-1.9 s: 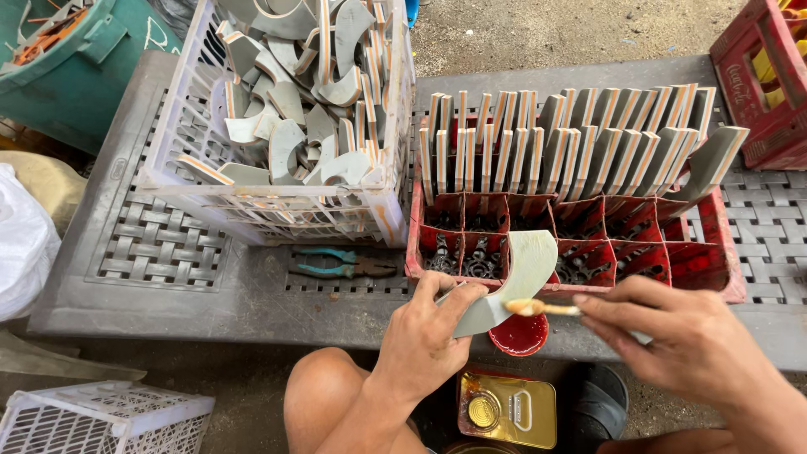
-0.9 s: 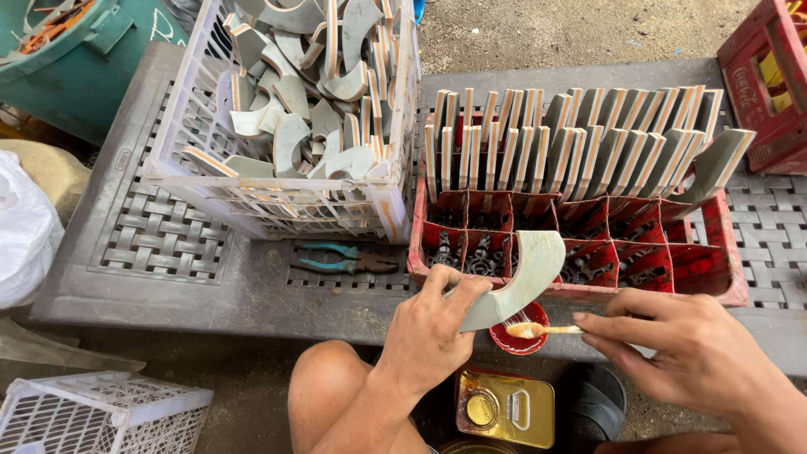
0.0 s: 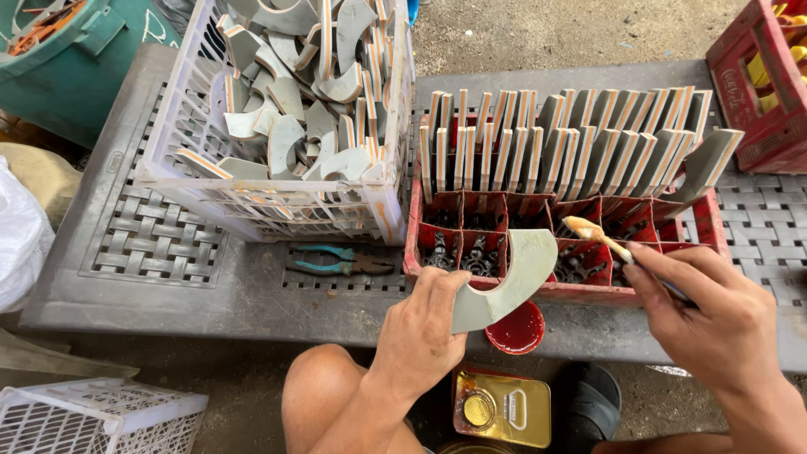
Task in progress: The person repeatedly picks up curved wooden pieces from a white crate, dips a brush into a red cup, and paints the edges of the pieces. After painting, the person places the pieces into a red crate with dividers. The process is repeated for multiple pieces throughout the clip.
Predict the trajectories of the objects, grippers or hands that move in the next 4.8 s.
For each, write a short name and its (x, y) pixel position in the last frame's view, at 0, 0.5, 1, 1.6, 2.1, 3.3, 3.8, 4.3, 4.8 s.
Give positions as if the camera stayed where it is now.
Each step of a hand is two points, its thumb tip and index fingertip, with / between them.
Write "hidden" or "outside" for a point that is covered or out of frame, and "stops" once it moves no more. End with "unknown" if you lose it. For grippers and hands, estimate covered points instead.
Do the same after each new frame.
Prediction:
glue-coated toothbrush: (618, 248) (647, 236) outside outside outside outside outside (805, 211) hidden
curved gray layered piece: (518, 284) (545, 307) (685, 225) (740, 102) (716, 114) hidden hidden (700, 135) (700, 135)
left hand: (462, 315)/(463, 275) (474, 330)/(487, 288) (628, 256)/(636, 185) (724, 113)/(747, 66) (707, 127)/(724, 83) (686, 134)/(717, 94) (705, 131)/(739, 96) (556, 67)/(547, 19) (273, 141)/(257, 128)
right hand: (630, 271)/(632, 247) (663, 263)/(668, 237) outside outside outside outside outside outside unknown

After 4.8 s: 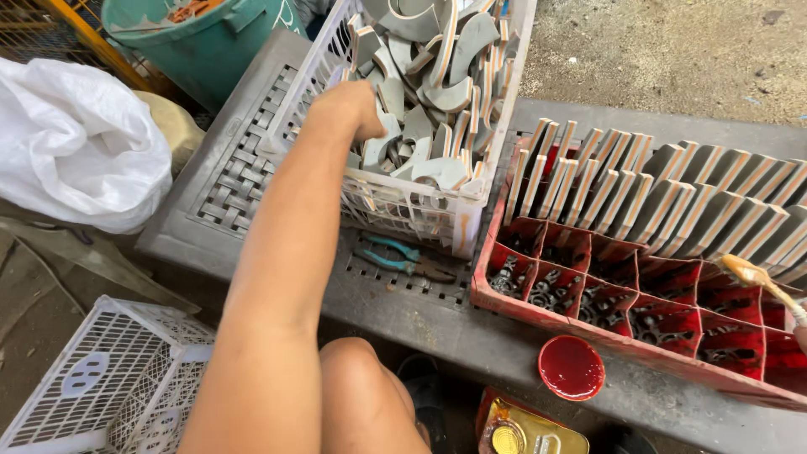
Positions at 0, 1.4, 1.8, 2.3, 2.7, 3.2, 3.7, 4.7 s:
glue-coated toothbrush: hidden (609, 382) (627, 383) (601, 406) (575, 431) (707, 327) (581, 321) (638, 278)
curved gray layered piece: hidden (431, 314) (421, 312) (446, 333) (449, 339) (507, 294) (566, 295) (542, 263)
left hand: (374, 137)/(362, 122) (419, 345)/(417, 300) (416, 347)/(400, 290) (440, 359)/(424, 300) (439, 363)/(423, 308) (498, 332)/(498, 321) (564, 342)/(561, 326) (554, 320)/(547, 307)

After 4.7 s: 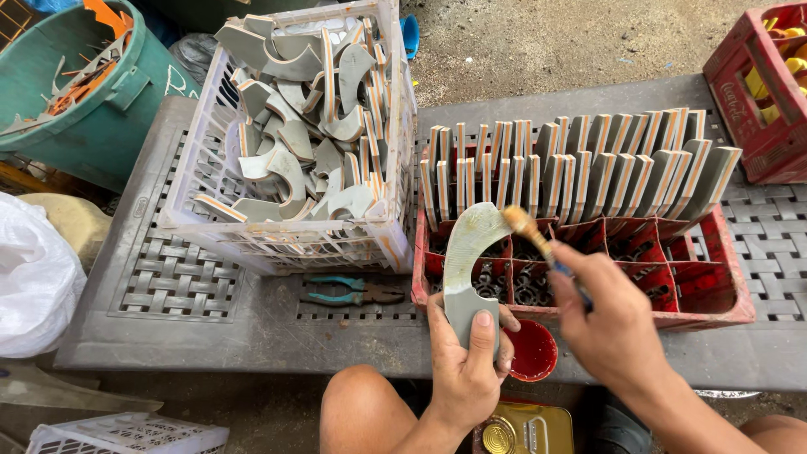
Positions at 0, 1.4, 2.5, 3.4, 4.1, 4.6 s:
glue-coated toothbrush: (547, 252) (539, 291) (519, 289) (569, 272) (606, 259) (599, 273)
curved gray layered piece: (462, 262) (495, 273) (489, 265) (514, 290) (536, 310) (543, 316)
left hand: (485, 315)/(478, 303) (499, 317)/(497, 303) (496, 313)/(490, 298) (473, 328)/(481, 290) (474, 336)/(494, 305) (475, 340)/(499, 311)
right hand: (550, 284)/(552, 250) (594, 310)/(555, 278) (564, 311)/(552, 280) (634, 302)/(599, 278) (663, 281)/(632, 259) (657, 292)/(630, 266)

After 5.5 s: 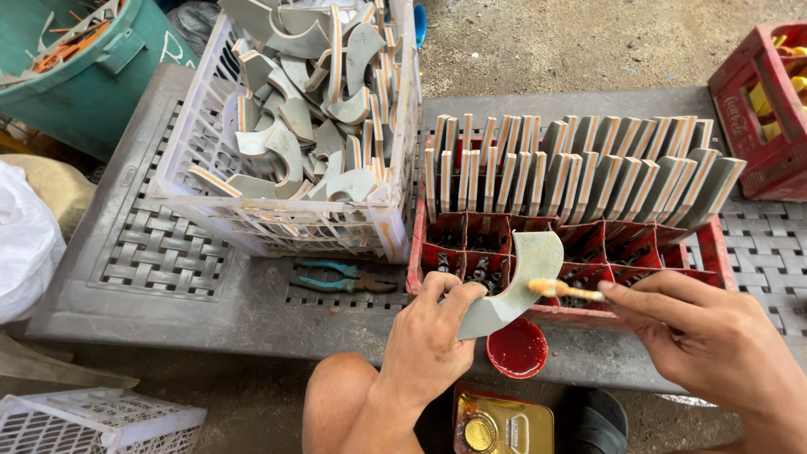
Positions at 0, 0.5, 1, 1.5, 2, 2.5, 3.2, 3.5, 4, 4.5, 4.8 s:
glue-coated toothbrush: (580, 294) (548, 320) (570, 335) (564, 321) (605, 286) (686, 231) (702, 232) (699, 233) (694, 234) stops
curved gray layered piece: (526, 288) (522, 288) (527, 299) (517, 288) (533, 303) (416, 254) (432, 209) (427, 210) (428, 216) (430, 219) (430, 224)
left hand: (469, 327)/(479, 289) (470, 324)/(479, 289) (469, 326)/(483, 294) (464, 322)/(472, 289) (466, 336)/(485, 299) (403, 313)/(385, 237) (431, 198)/(429, 159) (428, 188)/(425, 165) (421, 201)/(427, 174) (432, 189)/(439, 182) (442, 186)/(445, 185)
right hand: (627, 329)/(596, 296) (613, 342)/(580, 309) (616, 346)/(584, 318) (613, 338)/(593, 312) (644, 298)/(629, 270) (695, 247)/(701, 221) (713, 257)/(712, 229) (713, 259)/(711, 233) (707, 261)/(703, 239) stops

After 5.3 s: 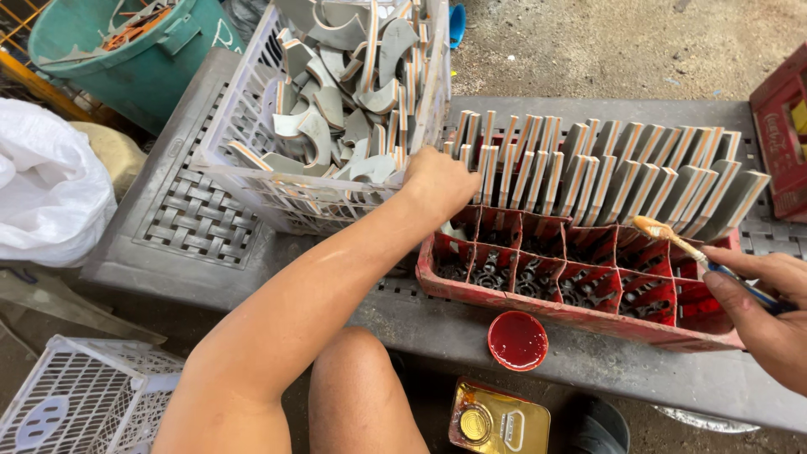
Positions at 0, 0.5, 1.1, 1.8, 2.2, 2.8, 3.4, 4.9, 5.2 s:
glue-coated toothbrush: (697, 255) (703, 259) (712, 260) (681, 262) (671, 264) (590, 333) (558, 348) (551, 391) (538, 406)
curved gray layered piece: (449, 227) (443, 212) (448, 222) (441, 202) stops
curved gray layered piece: hidden hidden hidden hidden (378, 65) (403, 295) (401, 327) (399, 240) (400, 246)
left hand: (451, 190)/(451, 192) (445, 183)/(456, 175) (463, 197)/(468, 186) (346, 107)/(360, 91) (379, 92)/(375, 59) (381, 329)/(389, 304) (354, 349)/(351, 341) (391, 286)/(403, 272) (403, 291)/(406, 271)
right hand: (709, 282)/(708, 258) (720, 283)/(713, 259) (725, 283)/(719, 259) (697, 280)/(694, 256) (681, 284)/(680, 258) (611, 356)/(603, 330) (575, 376)/(569, 349) (576, 417)/(569, 390) (573, 413)/(555, 402)

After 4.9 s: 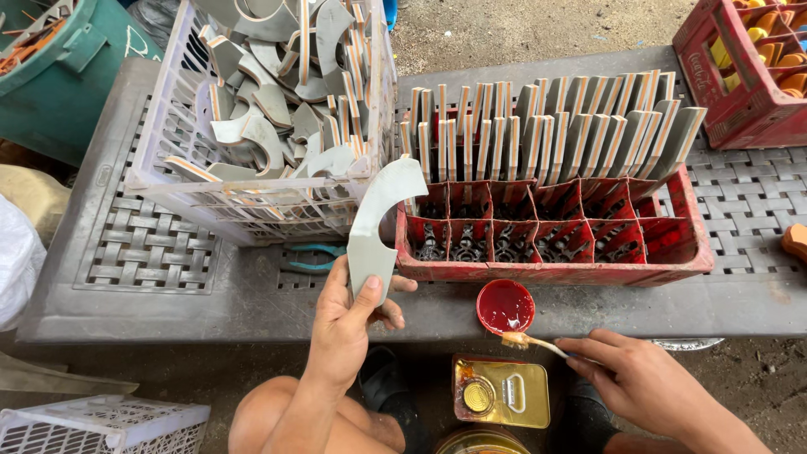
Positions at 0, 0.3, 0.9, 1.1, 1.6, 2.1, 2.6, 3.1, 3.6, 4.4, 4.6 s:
glue-coated toothbrush: (545, 344) (536, 361) (541, 214) (502, 247) (529, 205) (568, 174) (536, 208) (518, 217) (520, 245) (515, 224) (586, 179)
curved gray layered piece: (372, 224) (374, 230) (467, 230) (474, 223) (481, 215) (472, 202) (461, 200) (477, 216) (494, 225) (479, 208) (477, 204)
left hand: (372, 273)/(382, 258) (386, 276)/(386, 255) (478, 276)/(474, 268) (483, 270)/(479, 263) (493, 259)/(489, 250) (486, 257)/(480, 249) (482, 252)/(474, 246) (484, 255)/(484, 244) (496, 263)/(497, 253) (490, 253)/(484, 244) (488, 252)/(485, 243)
right hand: (572, 364)/(562, 340) (570, 360)/(550, 354) (554, 243)/(550, 215) (537, 264)/(525, 240) (559, 235)/(550, 208) (559, 210)/(567, 181) (548, 224)/(557, 195) (559, 244)/(544, 217) (594, 262)/(554, 235) (548, 253)/(544, 220) (588, 208)/(594, 178)

